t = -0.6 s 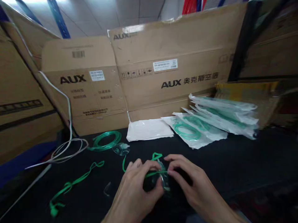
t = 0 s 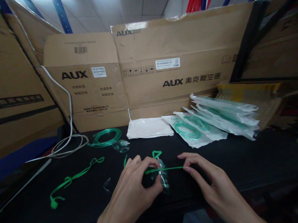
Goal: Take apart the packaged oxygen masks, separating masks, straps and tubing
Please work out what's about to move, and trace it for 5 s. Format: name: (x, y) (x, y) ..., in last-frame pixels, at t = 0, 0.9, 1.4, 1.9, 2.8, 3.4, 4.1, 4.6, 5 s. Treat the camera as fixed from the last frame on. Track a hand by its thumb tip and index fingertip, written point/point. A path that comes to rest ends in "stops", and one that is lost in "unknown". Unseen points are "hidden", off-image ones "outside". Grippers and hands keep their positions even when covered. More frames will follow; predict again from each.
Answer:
clear oxygen mask: (162, 175) (166, 165) (165, 162) (168, 156) (165, 170) (165, 172) (165, 169) (167, 169) (168, 172)
green elastic strap: (156, 169) (149, 168) (147, 168) (137, 154) (150, 157) (149, 159) (149, 156) (150, 158) (151, 158)
left hand: (154, 175)/(159, 170) (137, 157)/(138, 148) (127, 157)/(128, 161) (114, 152)/(113, 145) (148, 161)/(151, 162) (149, 162)/(152, 162) (154, 170)/(162, 163) (154, 171)/(159, 161) (155, 173)/(163, 166)
right hand: (186, 166)/(184, 172) (162, 162)/(160, 156) (162, 166)/(158, 156) (166, 163)/(163, 150) (163, 178)/(157, 161) (162, 182)/(156, 163) (165, 167)/(160, 163) (166, 174)/(161, 162) (165, 172)/(162, 170)

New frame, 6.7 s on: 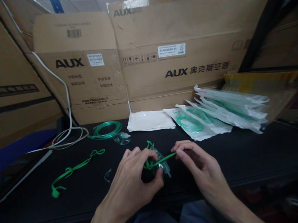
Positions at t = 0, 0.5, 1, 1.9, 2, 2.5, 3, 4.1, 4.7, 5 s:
clear oxygen mask: (161, 162) (159, 163) (156, 171) (168, 156) (172, 159) (175, 159) (172, 155) (165, 119) (162, 127) (161, 129)
green elastic strap: (153, 160) (150, 160) (158, 156) (160, 158) (161, 156) (163, 156) (159, 161) (174, 142) (169, 145) (170, 146)
left hand: (155, 167)/(157, 163) (152, 164)/(155, 162) (152, 156)/(151, 156) (157, 166)/(159, 170) (158, 168)/(160, 172) (162, 181)/(165, 189) (156, 171)/(162, 152) unknown
right hand: (177, 151)/(176, 155) (176, 151)/(173, 152) (170, 179)/(151, 169) (168, 164)/(166, 146) (168, 168)/(164, 146) (169, 163)/(166, 148) (167, 166)/(164, 145) (160, 116)/(157, 116) (155, 126)/(154, 127) (154, 127)/(153, 126)

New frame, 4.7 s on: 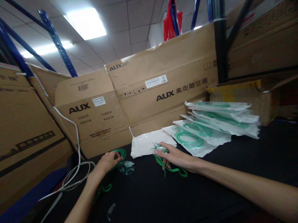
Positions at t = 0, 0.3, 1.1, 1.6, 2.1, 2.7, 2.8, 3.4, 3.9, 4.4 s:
coiled green tubing: (116, 155) (115, 159) (112, 159) (110, 161) (111, 161) (109, 161) (109, 160) (109, 161) (97, 147) (82, 135)
left hand: (122, 157)/(120, 160) (120, 157)/(119, 158) (113, 148)/(113, 152) (113, 150)/(114, 154) (120, 158)/(117, 161) (108, 142)/(109, 151) (110, 144)/(110, 153) (120, 159)/(115, 162) (87, 138)/(92, 142) (92, 132)/(97, 131)
right hand: (153, 151)/(154, 151) (153, 152)/(153, 149) (151, 154)/(154, 155) (152, 155)/(154, 156) (152, 156)/(155, 157) (152, 156)/(155, 158) (152, 156)/(155, 158) (152, 156)/(155, 158) (152, 157)/(155, 158) (153, 152)/(158, 149)

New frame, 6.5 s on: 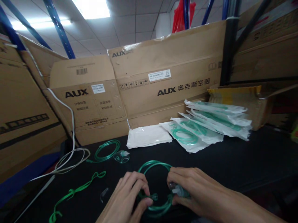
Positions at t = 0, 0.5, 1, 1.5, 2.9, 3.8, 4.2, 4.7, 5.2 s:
clear oxygen mask: (180, 190) (174, 188) (179, 193) (168, 220) (176, 184) (173, 189) (171, 192) (172, 190) (168, 168)
green elastic strap: hidden hidden hidden hidden (202, 219) (215, 217) (209, 222) (210, 222) (194, 191)
coiled green tubing: (156, 187) (153, 186) (150, 185) (147, 183) (147, 179) (142, 179) (142, 179) (142, 179) (148, 179)
right hand: (176, 204)/(168, 190) (171, 214)/(166, 193) (173, 207)/(167, 197) (157, 221)/(157, 218) (164, 199)/(160, 182) (166, 200)/(161, 200) (163, 207)/(158, 200) (166, 198)/(163, 201) (159, 173)/(160, 177)

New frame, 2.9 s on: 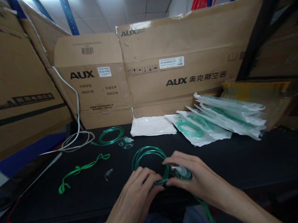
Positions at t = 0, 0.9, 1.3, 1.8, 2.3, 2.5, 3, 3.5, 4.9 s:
clear oxygen mask: (181, 172) (177, 177) (176, 179) (177, 178) (174, 157) (172, 158) (171, 159) (172, 161) (172, 163)
green elastic strap: (206, 207) (221, 206) (214, 211) (215, 211) (200, 180) (198, 179) (198, 180) (199, 183) (199, 184)
left hand: (159, 188)/(163, 183) (154, 184)/(157, 181) (153, 183)/(158, 181) (155, 182)/(159, 178) (158, 159)/(160, 159) (158, 160)/(160, 159) (158, 162)/(161, 161) (158, 164)/(160, 162) (151, 164)/(157, 169)
right hand: (167, 185)/(164, 169) (169, 185)/(165, 185) (167, 192)/(161, 185) (169, 184)/(167, 186) (165, 161)/(164, 164) (163, 158)/(164, 166) (163, 161)/(164, 168) (164, 164)/(165, 170) (162, 167)/(164, 173)

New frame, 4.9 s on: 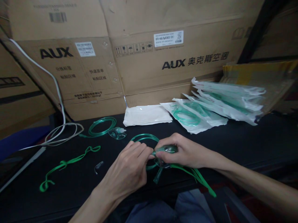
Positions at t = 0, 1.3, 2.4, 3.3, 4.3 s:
clear oxygen mask: (167, 153) (163, 129) (163, 118) (163, 116) (174, 105)
green elastic strap: (196, 174) (189, 147) (176, 141) (177, 134) (187, 125)
coiled green tubing: (145, 153) (140, 150) (153, 144) (158, 140) (166, 133)
empty white pouch: (147, 115) (147, 115) (147, 115) (147, 115) (136, 107)
left hand: (143, 155)/(151, 160) (151, 162)/(157, 159) (140, 128)/(141, 127) (150, 121)/(147, 119) (116, 103)/(115, 106)
right hand: (156, 158)/(157, 164) (163, 145)/(158, 125) (161, 128)/(156, 123) (163, 115)/(164, 126) (175, 107)/(175, 116)

